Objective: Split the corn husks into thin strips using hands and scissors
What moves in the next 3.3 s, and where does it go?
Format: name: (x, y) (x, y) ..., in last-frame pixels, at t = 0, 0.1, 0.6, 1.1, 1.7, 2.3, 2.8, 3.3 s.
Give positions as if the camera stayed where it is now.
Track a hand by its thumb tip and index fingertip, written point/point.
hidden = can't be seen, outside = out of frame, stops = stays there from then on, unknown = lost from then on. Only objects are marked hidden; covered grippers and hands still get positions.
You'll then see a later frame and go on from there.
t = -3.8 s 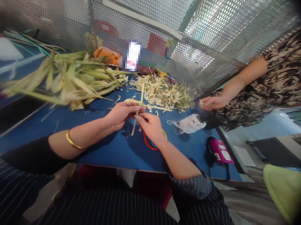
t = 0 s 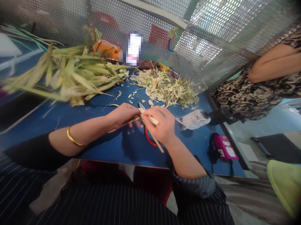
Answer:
interwoven thin corn husk strips: (142, 115) (140, 112) (134, 104) (140, 106) (145, 109) (139, 106) (146, 110) (142, 105)
left hand: (144, 114)/(143, 120) (143, 110)/(143, 114) (134, 99)/(137, 99) (144, 102)/(143, 108) (145, 111)/(148, 111) (143, 106)/(140, 107) (148, 113)/(145, 115) (144, 105)/(141, 106)
right hand: (145, 115)/(143, 116) (143, 119)/(140, 118) (136, 122)/(135, 116) (142, 114)/(138, 115) (147, 109)/(147, 110) (142, 115)/(137, 114) (148, 107)/(151, 114) (152, 115)/(144, 113)

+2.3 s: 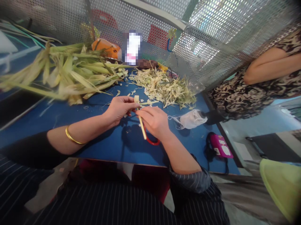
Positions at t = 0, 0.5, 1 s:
interwoven thin corn husk strips: (138, 105) (144, 109) (141, 104)
left hand: (142, 105)/(139, 106) (147, 112)/(144, 114) (143, 105)/(140, 105)
right hand: (140, 114)/(136, 113) (146, 107)/(150, 114) (151, 114)/(143, 112)

